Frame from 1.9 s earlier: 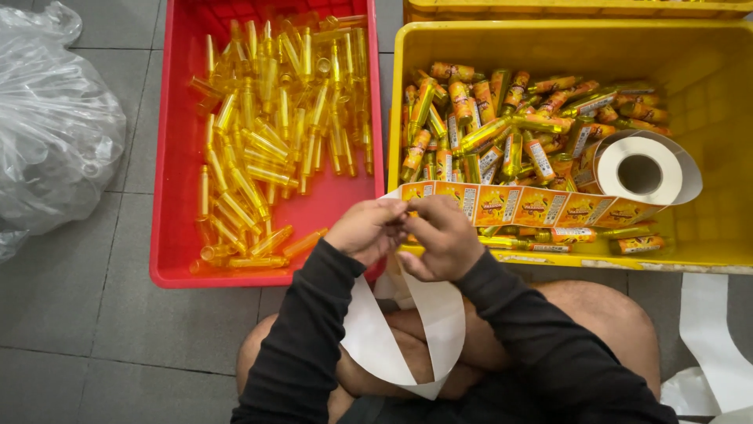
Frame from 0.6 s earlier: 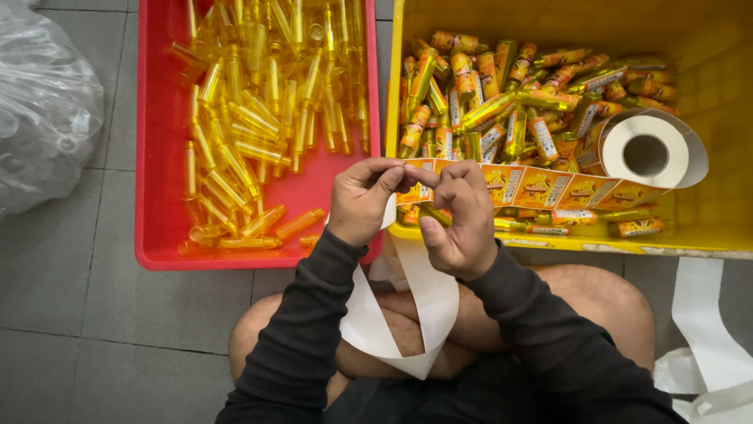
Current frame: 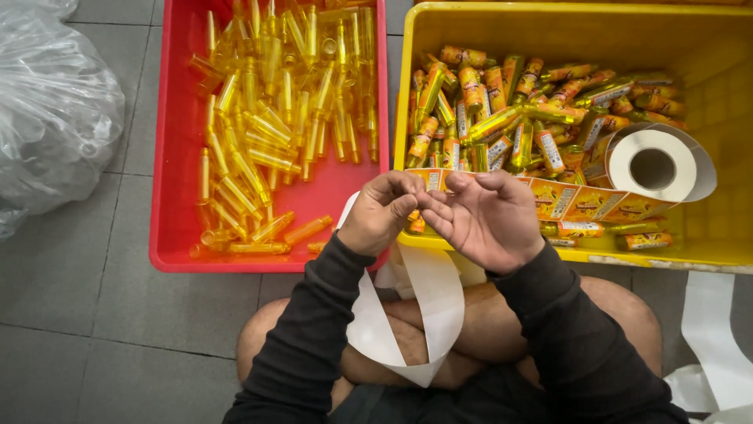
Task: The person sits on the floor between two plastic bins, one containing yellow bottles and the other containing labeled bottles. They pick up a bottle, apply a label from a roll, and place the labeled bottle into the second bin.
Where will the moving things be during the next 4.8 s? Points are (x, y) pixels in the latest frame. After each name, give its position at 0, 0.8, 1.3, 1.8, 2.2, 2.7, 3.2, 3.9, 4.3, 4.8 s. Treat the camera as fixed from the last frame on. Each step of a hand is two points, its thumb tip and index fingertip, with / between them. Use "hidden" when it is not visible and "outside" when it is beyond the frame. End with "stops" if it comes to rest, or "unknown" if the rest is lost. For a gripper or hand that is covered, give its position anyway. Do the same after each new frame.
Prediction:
roll of orange labels with trailing white backing strip: (547, 199) (548, 190) (550, 194) (551, 199) (550, 203) (540, 203) (541, 204) (574, 215) (606, 253) (621, 301)
orange Passion label: hidden hidden hidden hidden (426, 192) (425, 199) (427, 193) (425, 218) (452, 276) (468, 290)
left hand: (413, 196)/(409, 194) (440, 218)/(433, 218) (435, 214)/(435, 215) (435, 210)/(440, 211) (413, 191)/(420, 191) (416, 181)/(420, 179) (415, 202)/(416, 196) (403, 245)/(401, 241) (407, 303)/(399, 274) (452, 302)/(439, 283)
right hand: (487, 174)/(469, 185) (468, 180)/(455, 186) (460, 178)/(453, 186) (454, 179)/(451, 184) (467, 174)/(476, 175) (439, 195)/(456, 199) (434, 192)/(453, 180) (438, 207)/(427, 187) (459, 250)/(454, 244) (472, 281)/(478, 254)

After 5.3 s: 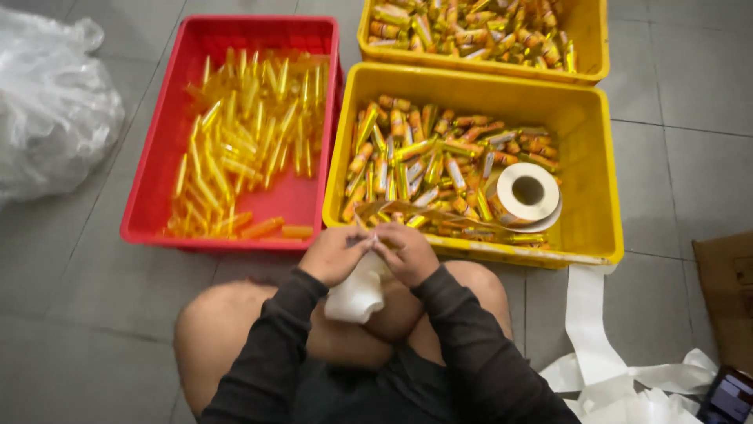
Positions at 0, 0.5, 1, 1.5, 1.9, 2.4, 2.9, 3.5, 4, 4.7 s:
translucent yellow bottle: (261, 228) (261, 228) (261, 228) (261, 228) (261, 228) (261, 228) (261, 228) (266, 203) (270, 176) (318, 175)
roll of orange labels with trailing white backing strip: (424, 213) (431, 188) (411, 191) (412, 198) (394, 213) (405, 180) stops
orange Passion label: hidden hidden hidden hidden (412, 205) (309, 188) (396, 173) (399, 170) (394, 168) (371, 186)
left hand: (370, 244)/(372, 239) (344, 231)/(356, 222) (329, 228)/(344, 214) (335, 228)/(353, 215) (315, 229)/(334, 210) (316, 202)/(292, 159) (256, 171)/(246, 146) (296, 247)/(288, 248) (280, 185)/(270, 173) (313, 185)/(311, 158)
right hand: (373, 244)/(370, 235) (362, 235)/(363, 232) (387, 218)/(385, 216) (357, 230)/(362, 225) (444, 196)/(438, 197) (308, 217)/(315, 197) (408, 173)/(412, 186) (409, 170)/(410, 178) (397, 172)/(402, 176) (374, 186)/(380, 184)

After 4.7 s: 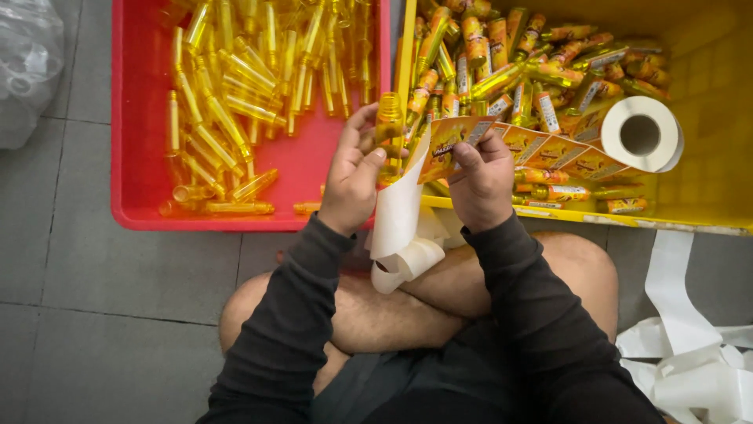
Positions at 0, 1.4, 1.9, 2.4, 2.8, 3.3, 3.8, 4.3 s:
orange Passion label: (454, 145) (428, 166) (426, 166) (424, 166) (423, 166) (423, 166) (422, 164) (415, 166)
left hand: (380, 148)/(373, 104) (377, 156)/(381, 114) (382, 160)/(382, 115) (399, 171)/(388, 116) (403, 173)/(390, 116) (407, 178)/(393, 120) (424, 197)/(396, 120) (400, 171)/(389, 124)
right hand: (461, 146)/(466, 141) (433, 165)/(442, 156) (431, 165)/(438, 155) (429, 164)/(437, 155) (427, 166)/(435, 157) (426, 167)/(436, 157) (428, 163)/(435, 155) (424, 167)/(429, 160)

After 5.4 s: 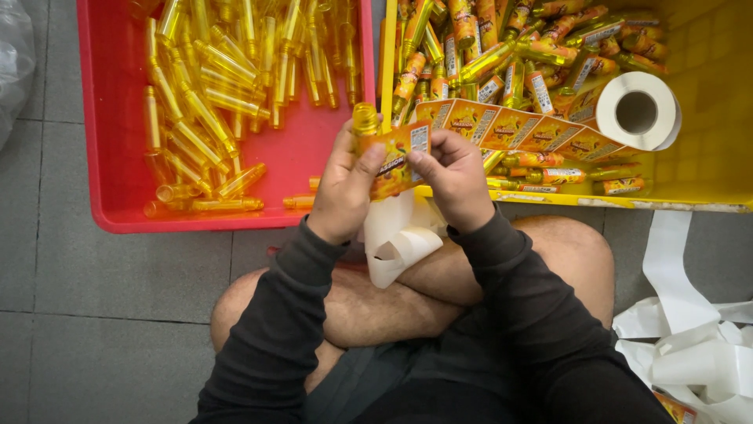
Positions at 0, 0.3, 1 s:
left hand: (370, 149)/(372, 115) (380, 155)/(380, 116) (402, 202)/(372, 109)

